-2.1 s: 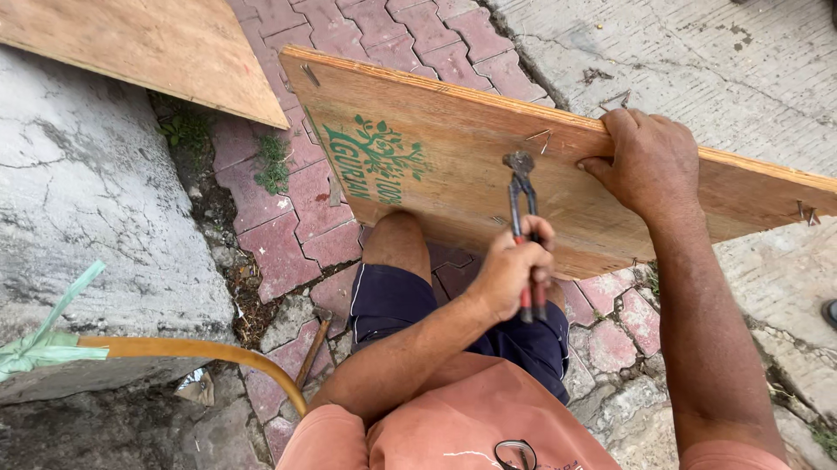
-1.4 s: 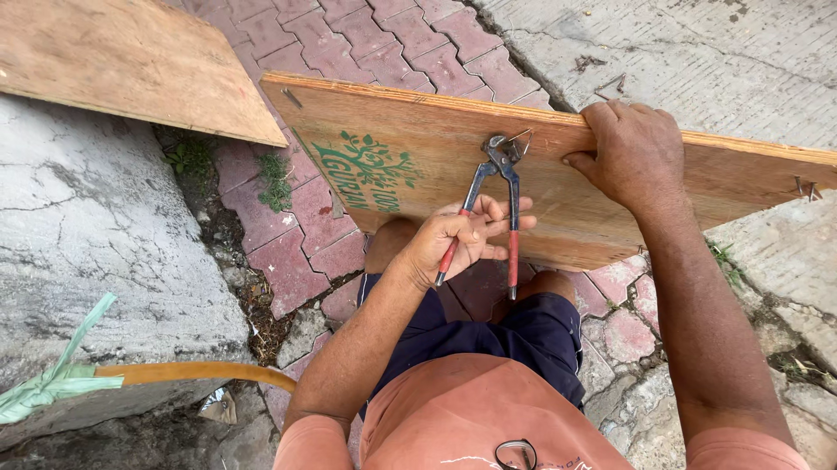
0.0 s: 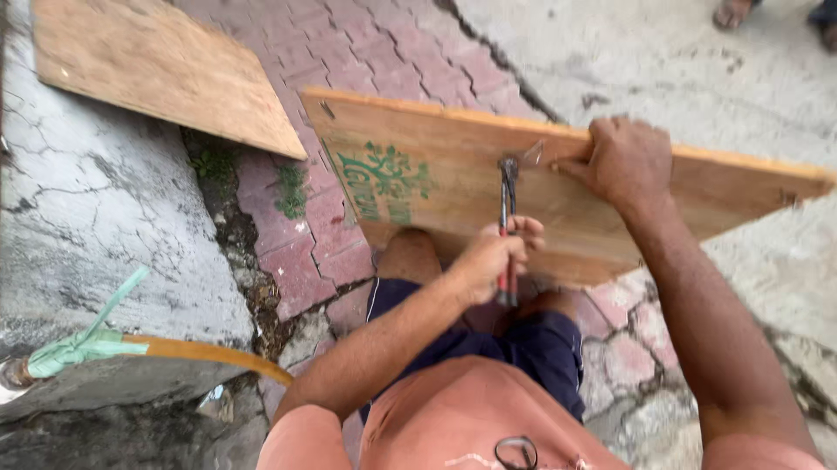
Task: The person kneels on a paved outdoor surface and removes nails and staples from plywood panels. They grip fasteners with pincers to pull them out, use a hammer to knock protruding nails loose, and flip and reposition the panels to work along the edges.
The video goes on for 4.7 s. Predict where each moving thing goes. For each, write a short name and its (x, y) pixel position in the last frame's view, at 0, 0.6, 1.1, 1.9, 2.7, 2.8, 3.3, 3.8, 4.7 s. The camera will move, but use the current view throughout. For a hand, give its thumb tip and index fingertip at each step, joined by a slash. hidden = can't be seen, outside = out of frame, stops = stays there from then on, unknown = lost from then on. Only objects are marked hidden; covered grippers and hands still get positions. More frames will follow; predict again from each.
plywood panel with green tree logo: (530, 189) (537, 199) (546, 203) (575, 206) (582, 210) (580, 209) (578, 206) (579, 199) (567, 191)
red-handled pincers: (507, 215) (487, 206) (485, 199) (469, 191) (446, 169) (444, 169) (452, 173) (464, 169) (441, 195)
left hand: (521, 250)/(534, 229) (474, 252)/(495, 218) (464, 238)/(473, 234) (470, 224)/(460, 234) (420, 200)/(428, 175) (420, 200)/(419, 182) (441, 212)/(430, 194) (467, 202)/(449, 197) (440, 222)/(449, 215)
right hand: (556, 168)/(596, 142) (556, 181)/(596, 154) (549, 183)/(590, 156) (530, 174)/(564, 144) (526, 173)/(560, 142) (525, 174)/(560, 143) (518, 171)/(549, 142) (519, 155)/(542, 130) (519, 152)/(549, 120)

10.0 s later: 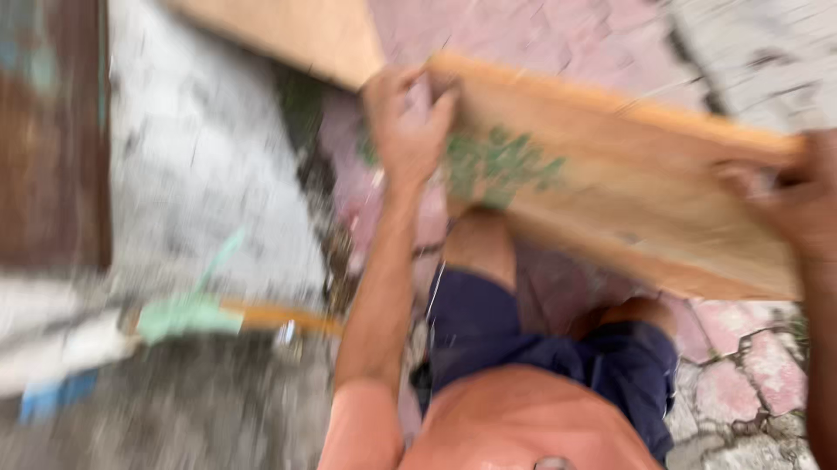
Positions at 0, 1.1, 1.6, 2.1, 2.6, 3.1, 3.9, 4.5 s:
plywood panel with green tree logo: (621, 183) (767, 236) (745, 231) (685, 211) (669, 187) (665, 183) (662, 187) (652, 195)

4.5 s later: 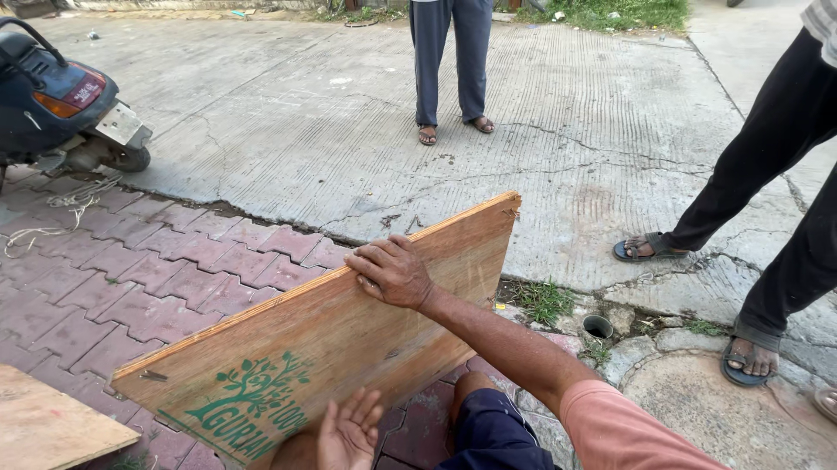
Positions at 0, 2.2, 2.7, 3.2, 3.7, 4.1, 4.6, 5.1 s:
plywood panel with green tree logo: (347, 346) hidden hidden hidden (285, 369) (297, 352) (307, 355) (325, 344)
left hand: (333, 390)/(367, 380) outside outside outside outside outside outside outside

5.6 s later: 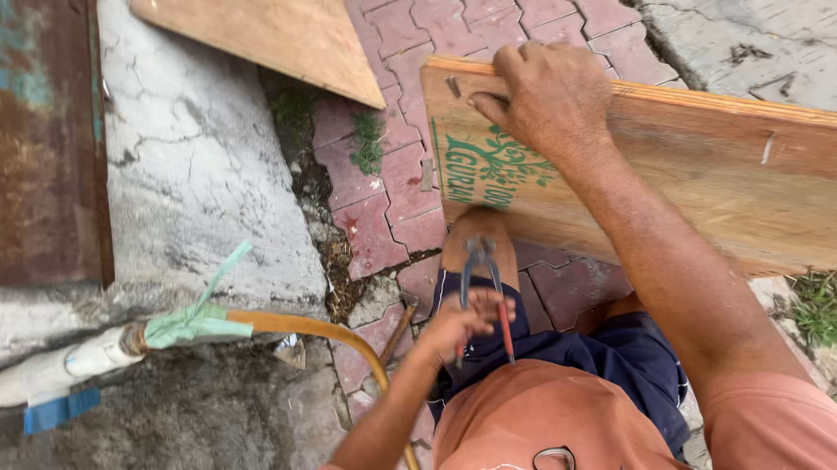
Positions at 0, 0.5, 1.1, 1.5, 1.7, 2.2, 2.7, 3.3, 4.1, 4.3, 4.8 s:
plywood panel with green tree logo: (647, 176) (638, 170) (634, 166) (606, 171) (593, 179) (595, 175) (610, 170) (665, 170) (678, 189) (674, 192) (648, 189)
red-handled pincers: (481, 287) (459, 184) (447, 196) (452, 212) (446, 219) (445, 223) (454, 213) (421, 234) (463, 166) (454, 171) (427, 185)
left hand: (484, 321)/(498, 302) (443, 231)/(485, 189) (426, 244)/(464, 215) (428, 259)/(467, 232) (422, 262)/(453, 237) (425, 272)/(436, 251) (444, 256)/(440, 246) (429, 270)/(433, 244) (459, 219)/(469, 203) (462, 220)/(465, 209) (431, 234)/(434, 212)
right hand: (480, 102)/(515, 71) (493, 115)/(525, 85) (500, 127)/(528, 97) (506, 139)/(529, 112) (509, 149)/(530, 121) (516, 151)/(536, 127) (516, 158)/(540, 113) (515, 98)/(552, 52) (507, 126)/(544, 79) (499, 131)/(534, 86) (476, 137)/(508, 95)

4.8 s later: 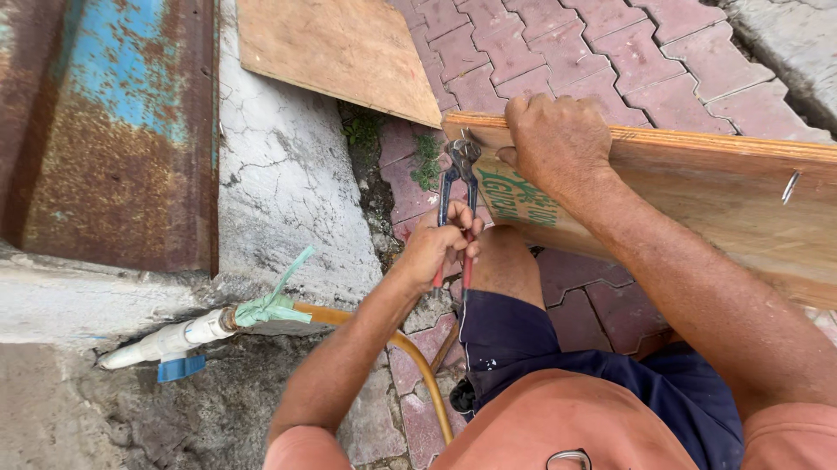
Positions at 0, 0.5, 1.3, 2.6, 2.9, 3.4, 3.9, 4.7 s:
plywood panel with green tree logo: (674, 209) (669, 209) (665, 215) (683, 211) (685, 218) (688, 223) (677, 218) (663, 199)
red-handled pincers: (458, 202) (435, 209) (437, 211) (431, 217) (473, 241) (484, 231) (470, 231) (472, 236)
left hand: (460, 245)/(463, 226) (429, 246)/(455, 222) (428, 257)/(457, 233) (419, 264)/(449, 249) (464, 278)/(496, 246) (462, 265)/(507, 227) (452, 259)/(472, 242) (468, 291)/(497, 252)
right hand: (504, 160)/(531, 122) (501, 165)/(523, 132) (501, 175)/(524, 137) (514, 182)/(536, 148) (514, 182)/(536, 146) (529, 190)/(556, 151) (515, 197)/(551, 155) (519, 185)/(549, 141)

